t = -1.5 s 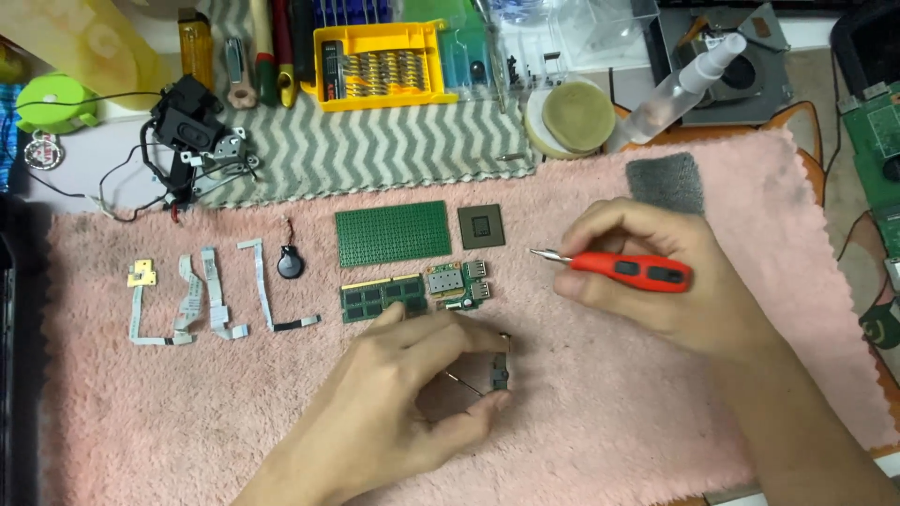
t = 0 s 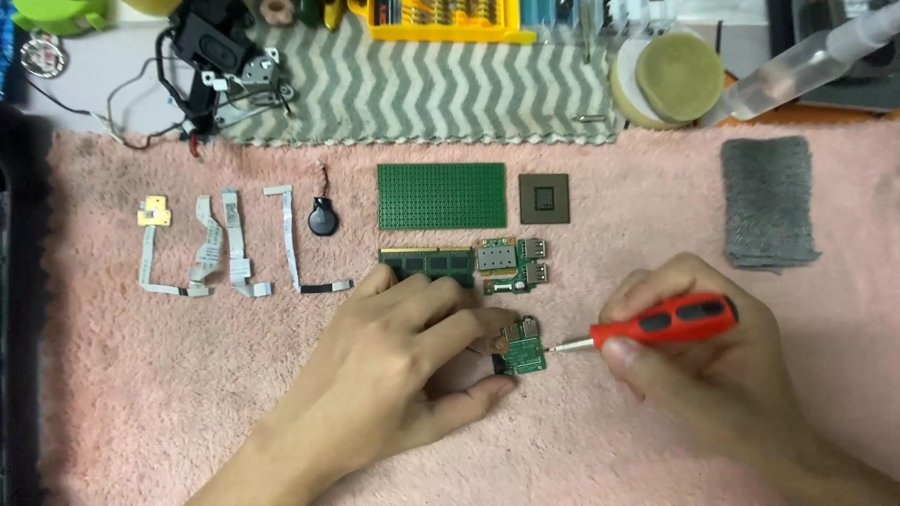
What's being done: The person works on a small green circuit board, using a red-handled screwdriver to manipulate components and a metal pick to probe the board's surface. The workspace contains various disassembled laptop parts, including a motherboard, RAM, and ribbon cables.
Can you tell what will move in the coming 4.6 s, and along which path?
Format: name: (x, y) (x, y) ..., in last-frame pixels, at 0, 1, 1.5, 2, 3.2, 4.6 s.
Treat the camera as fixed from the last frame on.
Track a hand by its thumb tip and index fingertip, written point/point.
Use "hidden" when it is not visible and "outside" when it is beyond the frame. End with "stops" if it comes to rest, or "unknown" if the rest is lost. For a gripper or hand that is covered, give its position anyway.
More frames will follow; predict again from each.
red-handled screwdriver: (647, 326) (623, 379) (620, 377) (622, 377) (616, 383) (621, 391)
left hand: (514, 381)/(484, 344) (499, 375)/(503, 323) stops
right hand: (610, 340)/(626, 319) (566, 381)/(588, 366) (564, 380)/(586, 362) (563, 375)/(590, 362) (561, 383)/(584, 365) (567, 390)/(587, 376)

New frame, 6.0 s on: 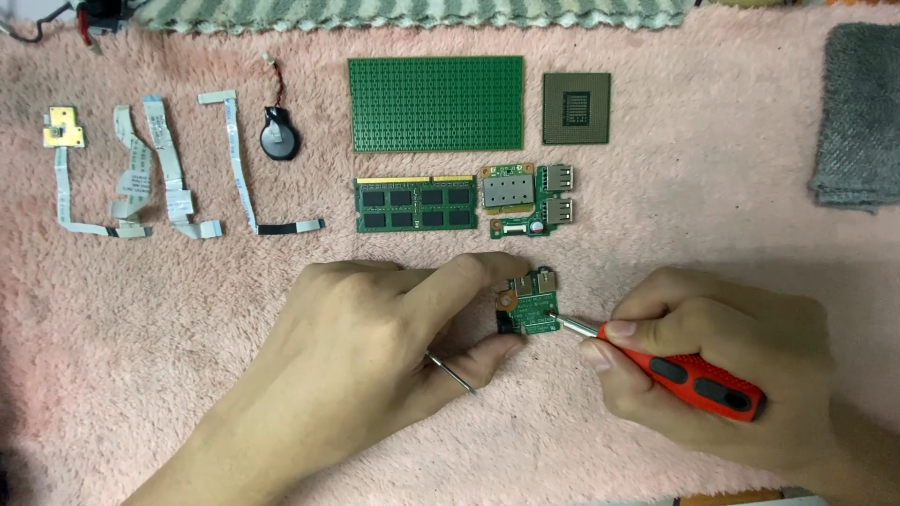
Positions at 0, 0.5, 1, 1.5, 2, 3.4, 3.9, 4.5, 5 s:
red-handled screwdriver: (658, 363) (667, 360) (657, 354) (660, 355) (658, 355) (709, 236) (721, 199) (713, 199) (713, 199)
small green circuit board with audio jacks: (529, 302) (526, 309) (524, 307) (526, 307) (526, 308) (522, 301) (535, 321) (535, 321) (519, 329)
thin metal pick: (440, 364) (441, 362) (443, 359) (444, 359) (443, 359) (421, 368) hidden hidden (624, 321)
left hand: (511, 337)/(513, 271) (526, 357)/(488, 278) (529, 357)/(493, 274) (528, 356)/(488, 280) (529, 357)/(490, 279) (511, 350)/(497, 291) (519, 333)/(556, 318) (551, 406)/(584, 383) (507, 386)/(499, 325)
right hand: (596, 358)/(628, 342) (597, 351)/(624, 337) (591, 357)/(607, 327) (593, 357)/(611, 327) (591, 354)/(616, 329) (659, 237)/(681, 205) (692, 194)/(722, 160) (554, 425)/(550, 307) (633, 339)/(593, 317)

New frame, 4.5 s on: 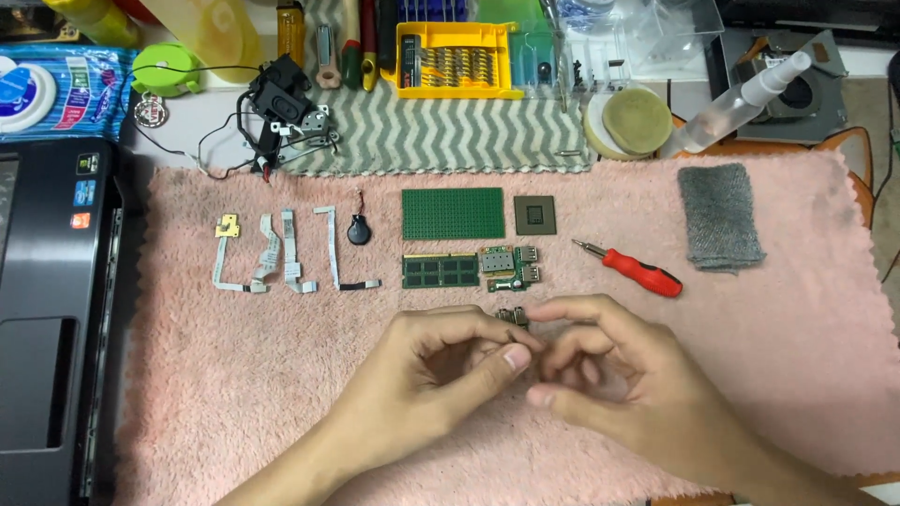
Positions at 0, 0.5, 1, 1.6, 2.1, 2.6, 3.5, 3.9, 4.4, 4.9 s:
thin metal pick: hidden (567, 324) (540, 344) (526, 340) (523, 339) (525, 340) (525, 340) (524, 340) (525, 341) (540, 335)
left hand: (525, 358)/(543, 350) (502, 365)/(495, 329) (501, 352)/(489, 310) (502, 341)/(488, 310) (504, 345)/(499, 297) stops
right hand: (535, 405)/(527, 325) (574, 335)/(549, 322) (551, 346)/(534, 335) (547, 339)/(537, 335) (549, 343)/(535, 334) (552, 342)/(535, 337) (551, 341)/(536, 337) (551, 341)/(536, 337) (552, 339)/(536, 336) (558, 339)/(547, 326)

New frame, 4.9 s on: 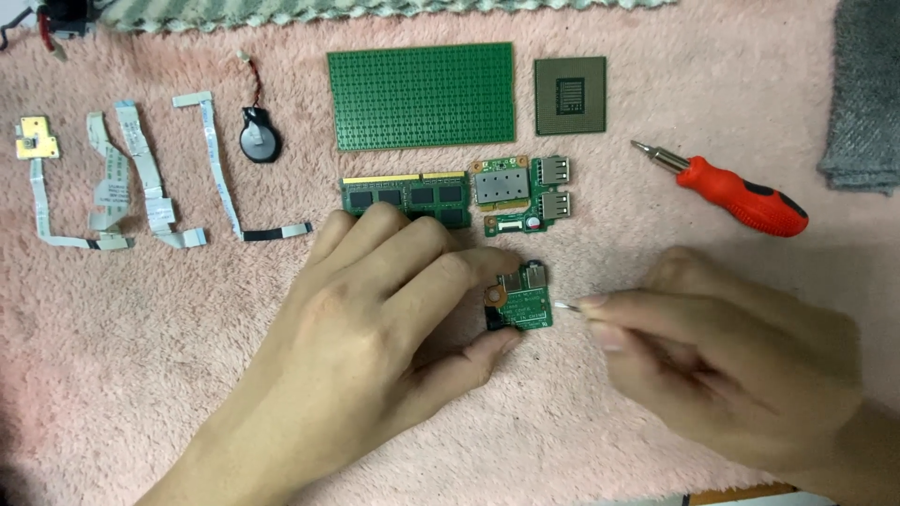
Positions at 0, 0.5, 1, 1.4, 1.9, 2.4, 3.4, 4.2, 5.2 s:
small green circuit board with audio jacks: (520, 299) (524, 312) (527, 321) (525, 320) (525, 321) (526, 319) (517, 312) (520, 310) (525, 309)
thin metal pick: (574, 308) (679, 301) (618, 312) (616, 305) (615, 303) (624, 297) (626, 305) (629, 305) (624, 310)
left hand: (518, 338)/(512, 260) (520, 346)/(539, 277) (520, 350)/(549, 284) (519, 350)/(549, 284) (518, 350)/(548, 286) (526, 351)/(534, 287) (538, 351)/(495, 291) stops
right hand: (602, 313)/(586, 298) (641, 326)/(611, 307) (570, 336)/(576, 312) (575, 329)/(589, 305) (577, 332)/(593, 304) (592, 320)/(615, 295) (588, 329)/(605, 304) (585, 327)/(600, 302) (580, 327)/(596, 311)

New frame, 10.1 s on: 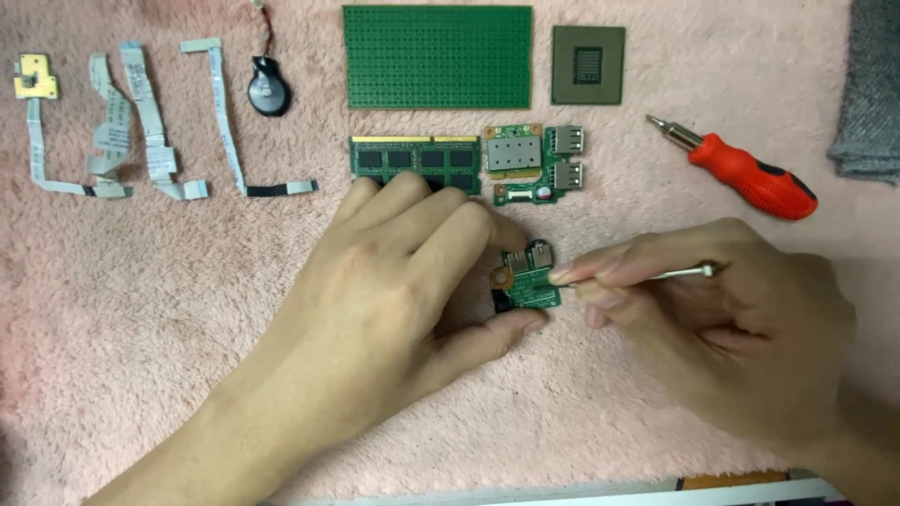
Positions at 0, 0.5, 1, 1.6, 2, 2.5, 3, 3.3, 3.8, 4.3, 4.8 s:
small green circuit board with audio jacks: (526, 280) (511, 294) (514, 291) stops
thin metal pick: (633, 278) (623, 284) (606, 306) (553, 294) (551, 294) (548, 296) (536, 296) (531, 296) (528, 296) (551, 301) (539, 297)
left hand: (545, 320)/(507, 254) (512, 347)/(520, 258) (507, 320)/(483, 279) (498, 319)/(506, 269) (498, 320)/(502, 269) (500, 321)/(503, 270) (500, 325)/(495, 272) (499, 328)/(497, 272) (501, 323)/(493, 274) (502, 317)/(483, 284) (508, 319)/(492, 273)
right hand: (595, 292)/(612, 273) (609, 315)/(635, 283) (591, 293)/(565, 293) (570, 291)/(557, 292) (572, 288)/(557, 296) (572, 291)/(557, 299) (567, 293)/(553, 301) (562, 293)/(546, 299) (561, 294)/(546, 299) (574, 297)/(562, 298) (565, 297)/(553, 298)

